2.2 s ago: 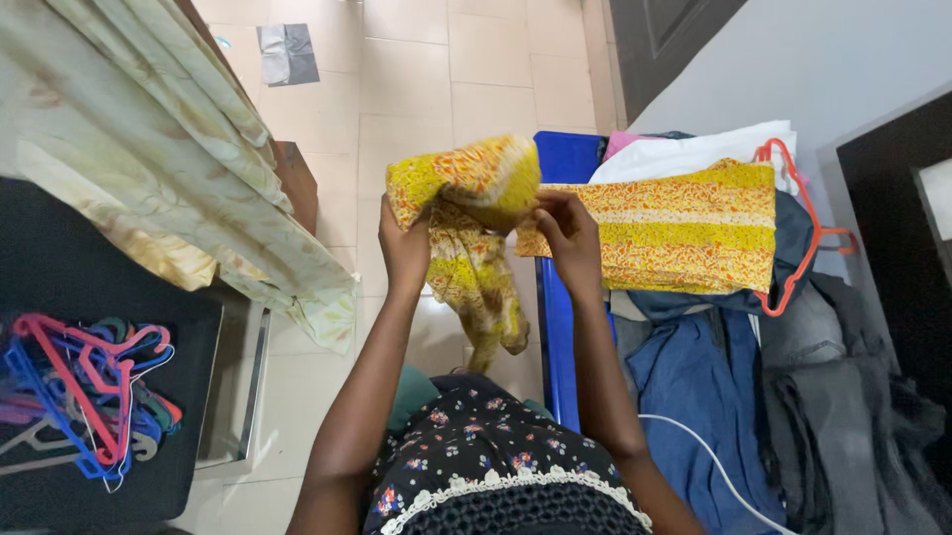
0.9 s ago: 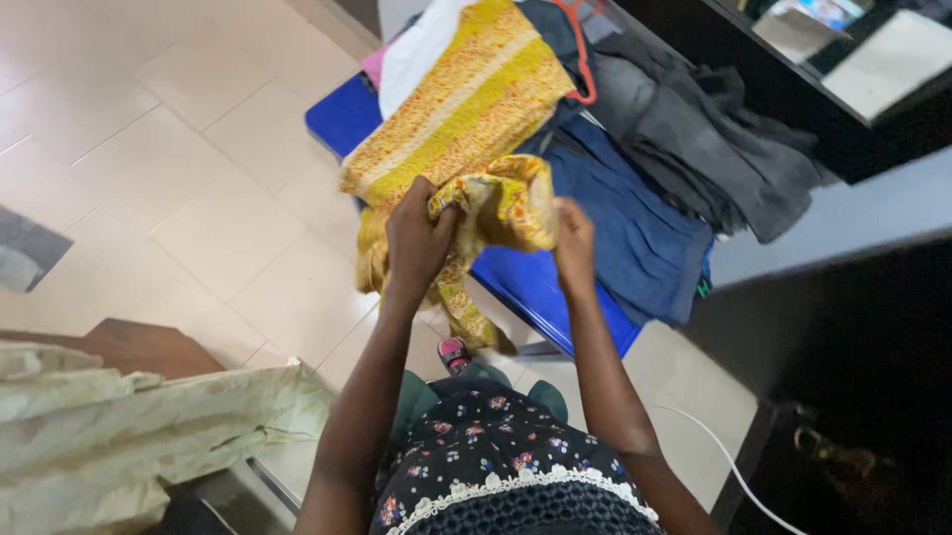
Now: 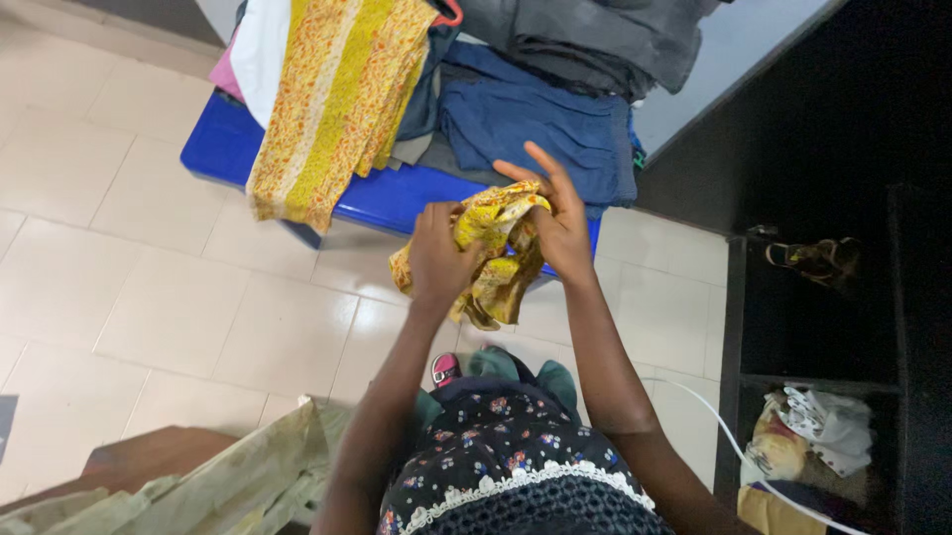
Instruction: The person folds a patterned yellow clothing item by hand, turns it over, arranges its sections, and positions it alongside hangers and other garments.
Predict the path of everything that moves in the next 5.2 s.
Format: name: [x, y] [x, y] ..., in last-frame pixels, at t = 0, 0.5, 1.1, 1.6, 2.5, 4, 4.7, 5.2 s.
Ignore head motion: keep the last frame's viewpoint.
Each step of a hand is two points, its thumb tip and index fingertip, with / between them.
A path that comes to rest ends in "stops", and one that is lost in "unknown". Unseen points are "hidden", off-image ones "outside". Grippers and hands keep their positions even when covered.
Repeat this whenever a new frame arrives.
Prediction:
yellow patterned shirt: [483, 250] [488, 241] [450, 239] [467, 242] [466, 209] [467, 202] [479, 207] [490, 195]
left hand: [477, 238]/[457, 206] [367, 199]/[369, 191] [333, 166]/[328, 164] [357, 144]/[349, 146] [389, 214]/[357, 197] [438, 255]/[435, 223] [521, 215]/[522, 181] [625, 166]/[636, 156]
right hand: [525, 202]/[522, 154] [634, 202]/[628, 178] [604, 218]/[599, 214] [568, 234]/[560, 229] [485, 225]/[482, 218] [557, 261]/[575, 262] [614, 223]/[605, 214] [621, 203]/[619, 196]

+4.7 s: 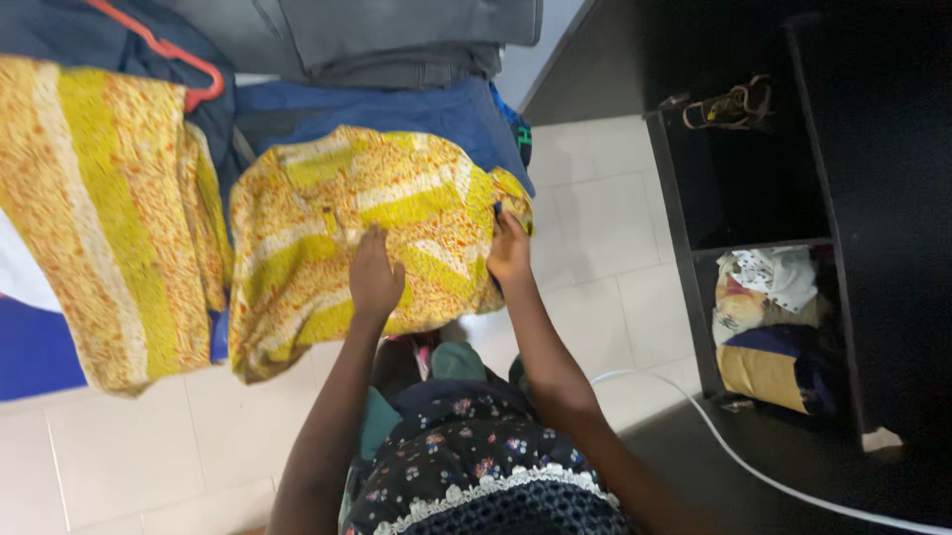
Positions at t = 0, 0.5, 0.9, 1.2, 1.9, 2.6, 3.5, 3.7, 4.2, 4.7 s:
yellow patterned shirt: [372, 238] [375, 221] [373, 221] [375, 213] [364, 222] [366, 236] stops
left hand: [397, 261]/[380, 226] [479, 163]/[485, 146] [473, 143]/[470, 136] [525, 182]/[527, 147] [522, 155]/[513, 159] [423, 140]/[429, 142] [145, 292]/[162, 286] [94, 304]/[101, 300] [84, 299]/[48, 288] [76, 307]/[55, 306]
right hand: [504, 213]/[491, 205] [502, 186]/[499, 177] [543, 196]/[537, 185] [553, 188]/[544, 182] [556, 190]/[544, 183] [502, 168]/[499, 164] [243, 246]/[234, 244] [209, 255]/[205, 238] [181, 280]/[193, 254] [163, 301]/[176, 287]

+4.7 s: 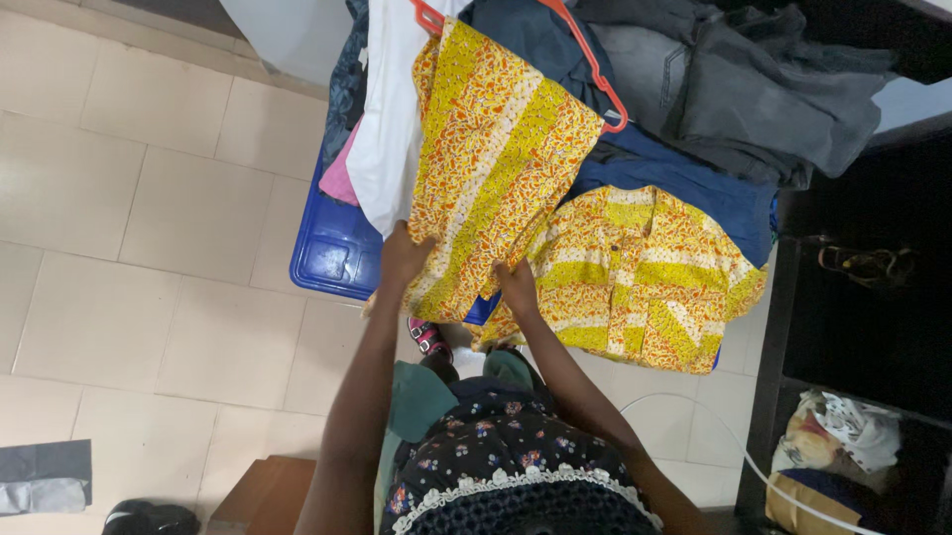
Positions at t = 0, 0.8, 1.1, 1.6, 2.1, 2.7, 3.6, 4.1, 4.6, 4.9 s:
yellow patterned shirt: [632, 279] [632, 279] [632, 279] [632, 279] [632, 279] [627, 288] [623, 281] [626, 279] [606, 270] [605, 265]
yellow patterned trousers: [488, 171] [526, 173] [578, 179] [598, 188] [575, 177] [629, 148] [602, 124] [580, 134] stops
orange plastic hanger: [565, 18] [576, 34] [536, 18] [565, 24] [575, 20] [611, 14] outside [568, 14] [556, 9] [556, 9]
dark slate-blue garment: [528, 42] [528, 42] [528, 42] [501, 153] [492, 172] [520, 134] stops
left hand: [433, 238]/[411, 227] [459, 253]/[462, 246] [535, 245]/[527, 215] [590, 256]/[585, 217] [467, 227]/[458, 222] [556, 252]/[548, 236] [612, 264]/[618, 252] [609, 265]/[623, 267] [588, 305]/[604, 300] [581, 293]/[596, 289]
right hand: [493, 262]/[498, 252] [549, 241]/[569, 230] [623, 255]/[621, 239] [656, 245]/[643, 232] [633, 235]/[640, 211] [683, 218]/[692, 204] [647, 192]/[642, 181] [623, 210]/[600, 215] [596, 222]/[609, 218] [610, 256]/[601, 253]

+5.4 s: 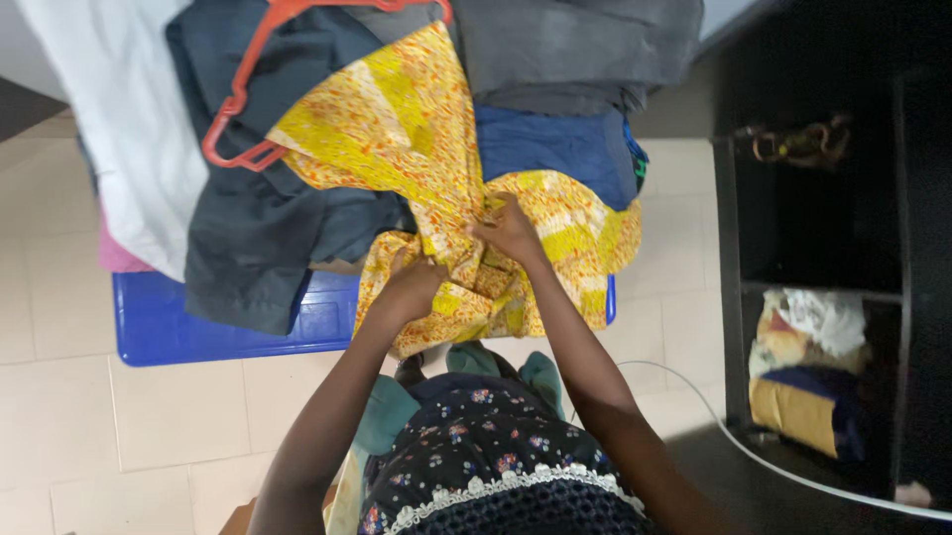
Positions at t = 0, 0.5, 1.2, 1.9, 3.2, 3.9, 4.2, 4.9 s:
yellow patterned shirt: [506, 267] [496, 262] [529, 261] [538, 260] [532, 255] [528, 257] [525, 259] [534, 263]
yellow patterned trousers: [409, 149] [405, 144] [435, 186] [441, 185] [462, 203] [461, 191] [485, 189] [510, 223]
orange plastic hanger: [283, 15] [265, 19] [360, 74] [381, 85] [416, 84] [386, 144] [413, 152] [534, 159]
left hand: [423, 293]/[441, 283] [399, 250]/[395, 247] [428, 235]/[440, 229] [482, 252]/[495, 239] [421, 237]/[389, 189] [411, 239]/[409, 208] [392, 228]/[421, 221] [435, 254]/[446, 239]
right hand: [472, 231]/[492, 215] [460, 237]/[469, 202] [487, 280]/[499, 262] [515, 276]/[515, 245] [485, 273]/[491, 239] [446, 249]/[414, 213] [458, 258]/[436, 237] [521, 189]/[534, 168]

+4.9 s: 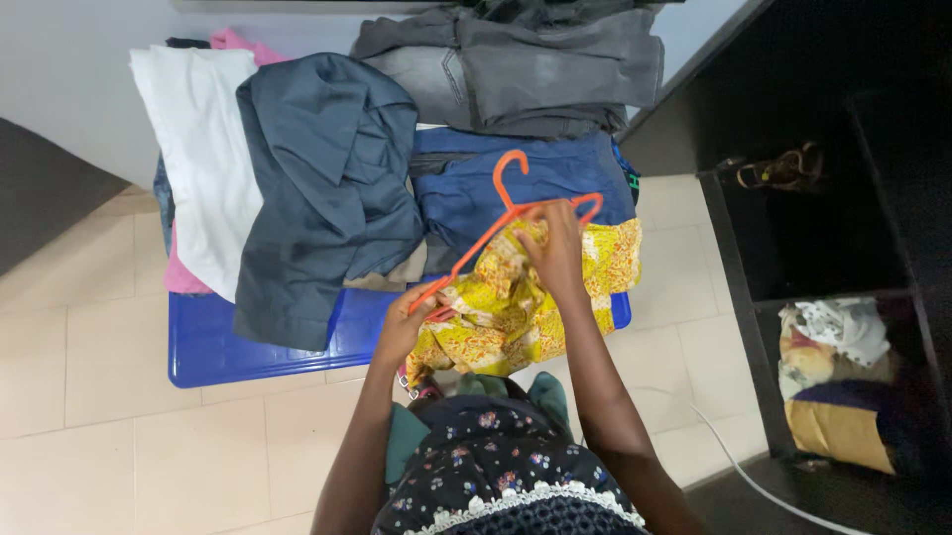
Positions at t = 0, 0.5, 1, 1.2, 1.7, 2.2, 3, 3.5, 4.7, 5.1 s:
yellow patterned shirt: [528, 305] [552, 317] [561, 327] [546, 324] [558, 335] [556, 326] [487, 363] [472, 379] [472, 381] [477, 393]
yellow patterned trousers: [503, 267] [519, 280] [535, 296] [527, 294] [551, 301] [537, 271] [470, 327] [475, 392] [503, 353] [500, 368]
orange plastic hanger: [513, 213] [545, 243] [533, 266] [509, 277] [537, 276] [487, 301] [378, 355] [423, 388] [446, 347] [464, 348]
left hand: [433, 298]/[443, 284] [446, 311]/[450, 288] [474, 310]/[486, 283] [485, 305]/[482, 283] [523, 303]/[509, 300] [481, 323]/[474, 326] [372, 376]/[368, 374] [398, 410]/[397, 390] [431, 392]/[433, 372] [440, 382]/[441, 367]
right hand: [512, 236]/[523, 216] [552, 248]/[551, 236] [533, 280]/[523, 265] [503, 290]/[502, 276] [536, 287]/[531, 269] [556, 258]/[560, 249] [514, 332]/[503, 314] [546, 315]/[531, 307] [554, 294]/[561, 281] [579, 306]/[573, 288]

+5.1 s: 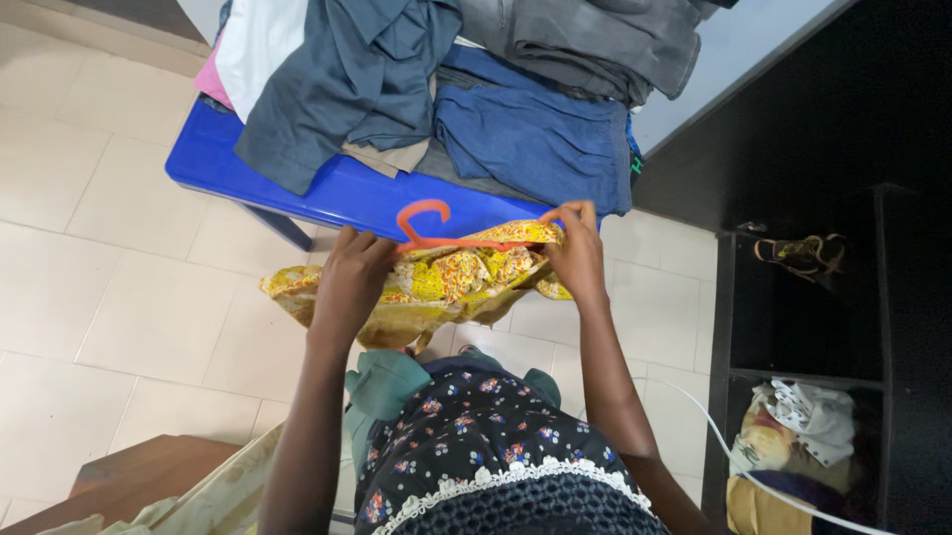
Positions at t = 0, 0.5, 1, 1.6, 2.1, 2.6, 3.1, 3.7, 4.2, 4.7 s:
yellow patterned shirt: [424, 290] [427, 279] [419, 286] [435, 292] [460, 298] [470, 280] [456, 274] [449, 263] [461, 248] [470, 287]
yellow patterned trousers: [454, 273] [451, 263] [451, 267] [445, 279] [464, 276] [470, 264] [447, 246] [442, 250] [469, 255] [476, 309]
orange plastic hanger: [424, 242] [409, 225] [395, 237] [452, 242] [455, 234] [490, 233] [468, 221] [478, 219] [509, 176] [464, 223]
left hand: [390, 263]/[395, 245] [375, 248]/[381, 237] [375, 261]/[374, 246] [370, 262]/[390, 237] [438, 281]/[431, 264] [440, 254]/[428, 266] [420, 233]/[410, 227] [392, 230]/[361, 230] [449, 331]/[444, 324] [462, 294]/[471, 277]
right hand: [549, 244]/[548, 221] [509, 256]/[509, 229] [497, 240]/[510, 231] [485, 258]/[480, 242] [490, 251]/[488, 238] [517, 254]/[517, 244] [499, 247]/[496, 243] [505, 239]/[505, 237] [531, 198]/[534, 201] [487, 238]/[497, 234]

